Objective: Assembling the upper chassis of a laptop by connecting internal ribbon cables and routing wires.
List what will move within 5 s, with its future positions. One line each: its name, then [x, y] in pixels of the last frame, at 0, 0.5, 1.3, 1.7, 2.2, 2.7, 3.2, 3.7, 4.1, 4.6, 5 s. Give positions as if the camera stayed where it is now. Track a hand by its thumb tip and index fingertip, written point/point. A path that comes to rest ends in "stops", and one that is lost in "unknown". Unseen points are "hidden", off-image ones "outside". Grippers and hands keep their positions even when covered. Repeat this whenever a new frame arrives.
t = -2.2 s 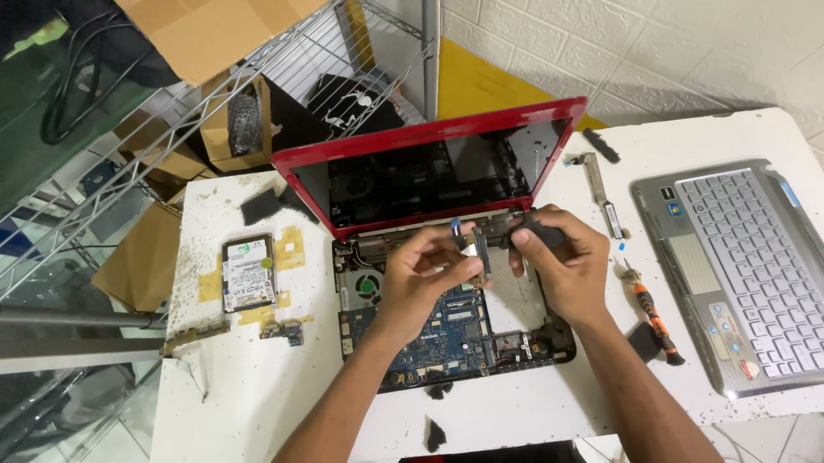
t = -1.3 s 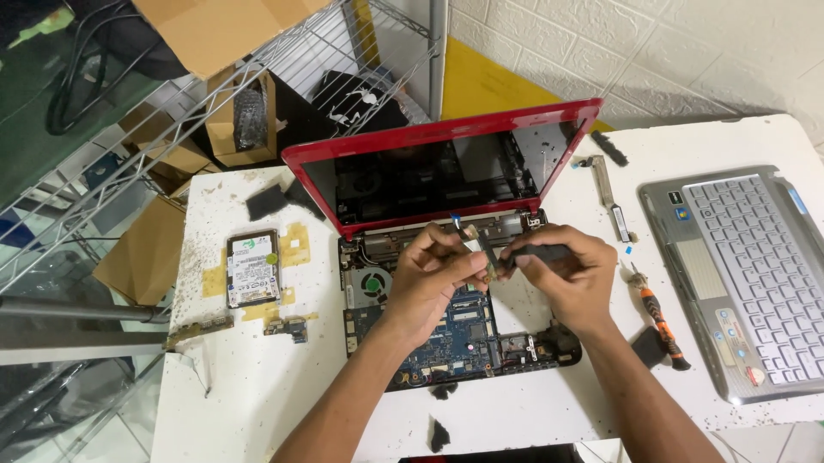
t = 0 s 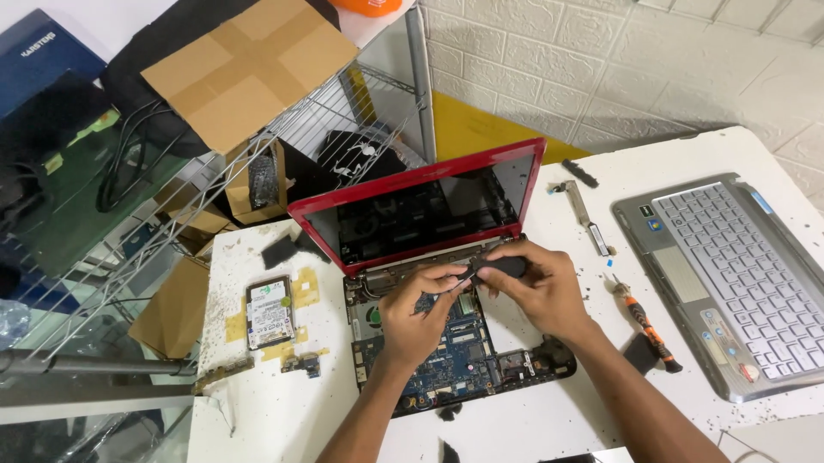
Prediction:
small circuit board with ribbon cable: [463, 275] [468, 281] [459, 285] [454, 293] [446, 283] [451, 284] [451, 282] [451, 285] stops
flat black rectangular piece: [505, 268] [512, 276] [515, 288] [507, 292] [513, 267] [504, 274] [513, 269] [514, 267] [513, 272] [516, 269] [510, 277]
left hand: [462, 277]/[460, 283] [467, 286]/[457, 291] [471, 288]/[453, 286] [470, 286]/[475, 278] [461, 275]/[454, 262] [467, 286]/[452, 281] [467, 285]/[450, 279] stops
right hand: [485, 276]/[485, 261] [485, 275]/[484, 266] [482, 273]/[480, 270] [475, 281]/[476, 284] [494, 263]/[501, 240] [481, 272]/[482, 262] [491, 266]/[492, 262] [489, 267]/[490, 260] [489, 273]/[489, 267] [492, 268]/[492, 264] [486, 278]/[484, 273]

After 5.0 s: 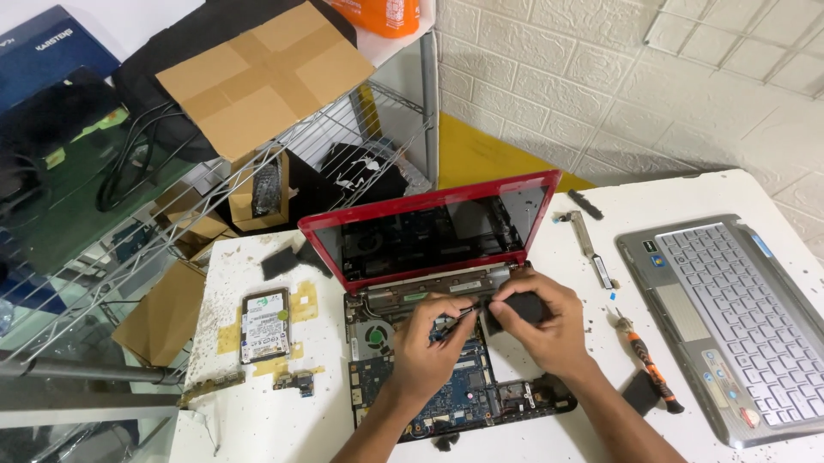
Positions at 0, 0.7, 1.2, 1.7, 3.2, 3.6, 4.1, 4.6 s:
small circuit board with ribbon cable: [458, 315] [453, 314] [452, 315] [456, 317] [478, 337] [479, 335] stops
flat black rectangular piece: [521, 307] [488, 305] [501, 312] [508, 311] hidden [528, 345] [521, 345] [526, 338]
left hand: [473, 314]/[457, 310] [464, 309]/[453, 297] [465, 306]/[451, 300] [467, 308]/[454, 302] [483, 346]/[466, 327] [491, 342]/[475, 323] [483, 334]/[474, 324] [492, 345]/[480, 326]
right hand: [496, 307]/[494, 301] [473, 330]/[470, 320] [471, 323]/[467, 309] [483, 316]/[477, 308] [500, 337]/[504, 332] [507, 333]/[507, 329] [497, 332]/[502, 326] [497, 329]/[492, 325]

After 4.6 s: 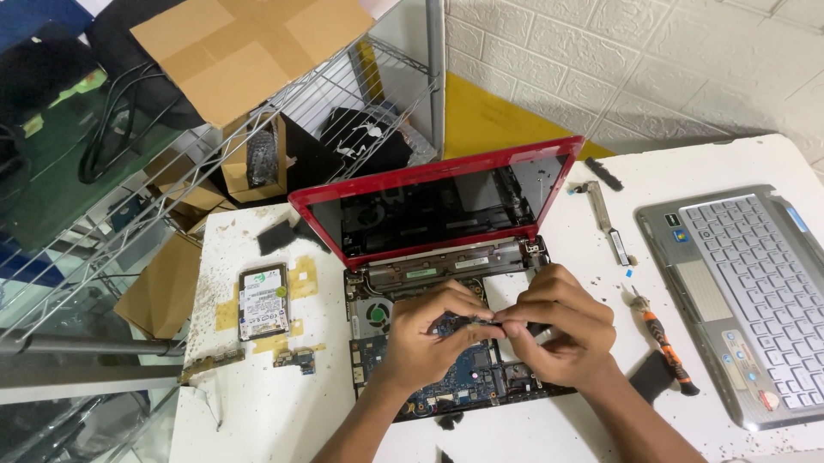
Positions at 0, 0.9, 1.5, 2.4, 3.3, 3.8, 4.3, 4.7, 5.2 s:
small circuit board with ribbon cable: [480, 322] [480, 320] [477, 317] [479, 317] [471, 301] stops
flat black rectangular piece: [538, 329] [535, 322] [532, 322] [531, 321] [494, 292] [498, 297] [508, 285] [503, 299] [508, 299]
left hand: [500, 334]/[487, 315] [488, 326]/[485, 313] [487, 322]/[483, 312] [490, 316]/[489, 317] [489, 308]/[488, 300] [482, 309]/[486, 309] [487, 313]/[489, 306] [483, 308]/[485, 300] [485, 306]/[484, 303]
right hand: [506, 319]/[500, 314] [493, 315]/[495, 320] [491, 315]/[496, 319] [492, 312]/[499, 327] [507, 295]/[488, 304] [519, 291]/[497, 303] [524, 282]/[501, 290] [501, 289]/[481, 292] [498, 287]/[483, 296]

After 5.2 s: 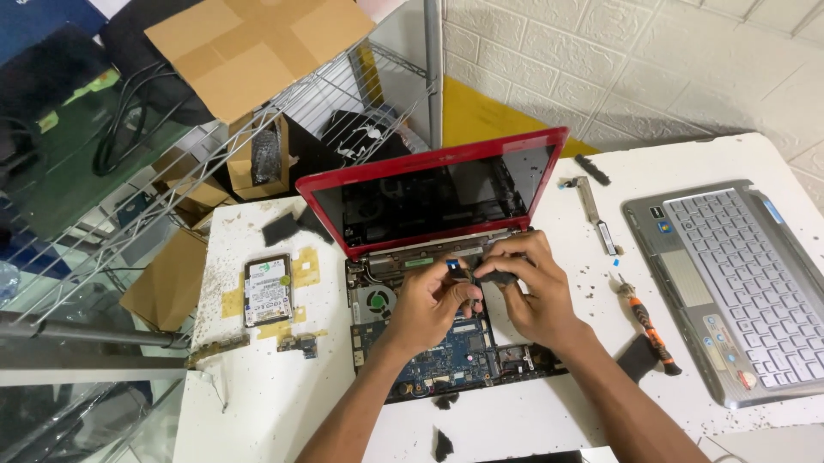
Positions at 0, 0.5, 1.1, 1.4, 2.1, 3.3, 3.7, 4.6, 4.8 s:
flat black rectangular piece: [500, 277] [499, 278] [506, 276] [505, 282] [512, 275] [521, 297] [518, 301] [514, 296] [512, 286]
right hand: [491, 266]/[477, 273] [493, 264]/[480, 274] [492, 279]/[487, 262] [494, 277]/[485, 264] [502, 272]/[492, 258] [495, 278]/[487, 277] [496, 284]/[487, 284] [495, 279]/[486, 280] [496, 271]/[486, 268]

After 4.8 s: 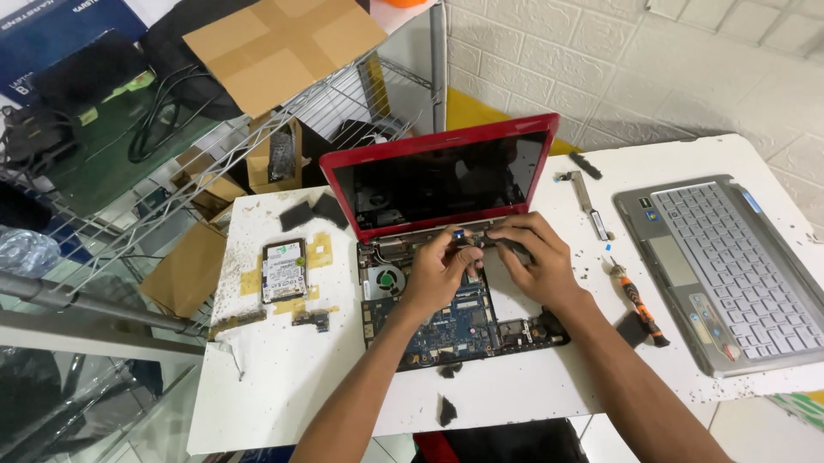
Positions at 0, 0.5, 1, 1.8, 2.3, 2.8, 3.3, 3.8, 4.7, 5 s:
small circuit board with ribbon cable: [469, 240] [472, 242] [472, 240] [472, 238] [483, 249] [485, 240] [473, 238] [479, 226] stops
flat black rectangular piece: [512, 248] [512, 249] [513, 252] [519, 234] [522, 237] [531, 231] [506, 251] [512, 234] stops
left hand: [478, 247]/[475, 244] [478, 243]/[476, 243] [479, 244]/[480, 241] [478, 245]/[479, 246] [470, 239]/[481, 237] [476, 240]/[477, 244] [479, 239]/[477, 248] [483, 236]/[472, 235] [481, 236]/[478, 228] [482, 234]/[480, 227]
right hand: [498, 236]/[489, 232] [493, 237]/[483, 237] [499, 239]/[486, 243] [501, 234]/[490, 236] [507, 226]/[497, 228] [516, 220]/[508, 221] [493, 246]/[480, 243] [502, 225]/[490, 221] [490, 229]/[494, 223] [488, 232]/[493, 229]

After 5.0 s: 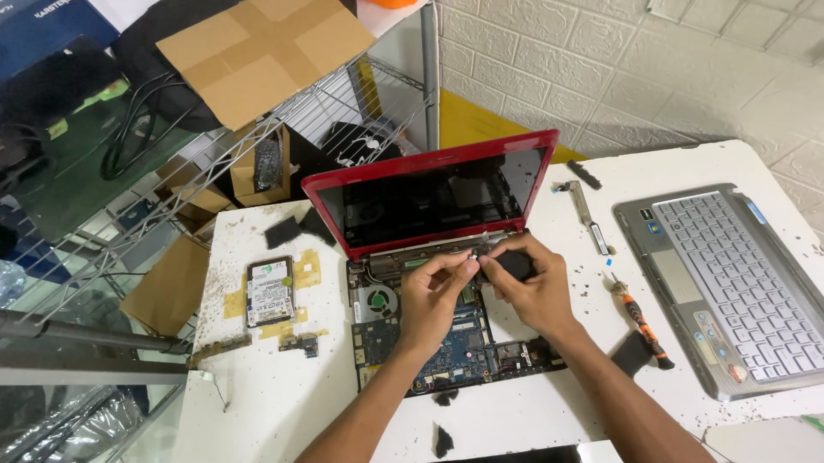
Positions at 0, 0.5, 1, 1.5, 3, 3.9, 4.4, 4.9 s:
flat black rectangular piece: [512, 264] [516, 262] [513, 265] [511, 266] [510, 270] [507, 278] [541, 247] [509, 263]
left hand: [475, 263]/[473, 253] [482, 262]/[480, 255] [479, 264]/[475, 255] [478, 263]/[474, 253] [472, 266]/[468, 253] [458, 260]/[453, 246] [479, 273]/[474, 258] [473, 272]/[468, 257]
right hand: [481, 260]/[486, 258] [489, 257]/[492, 252] [482, 261]/[487, 254] [480, 262]/[484, 256] [481, 260]/[485, 255] [475, 271]/[478, 267] [524, 240]/[526, 235] [487, 263]/[478, 261]

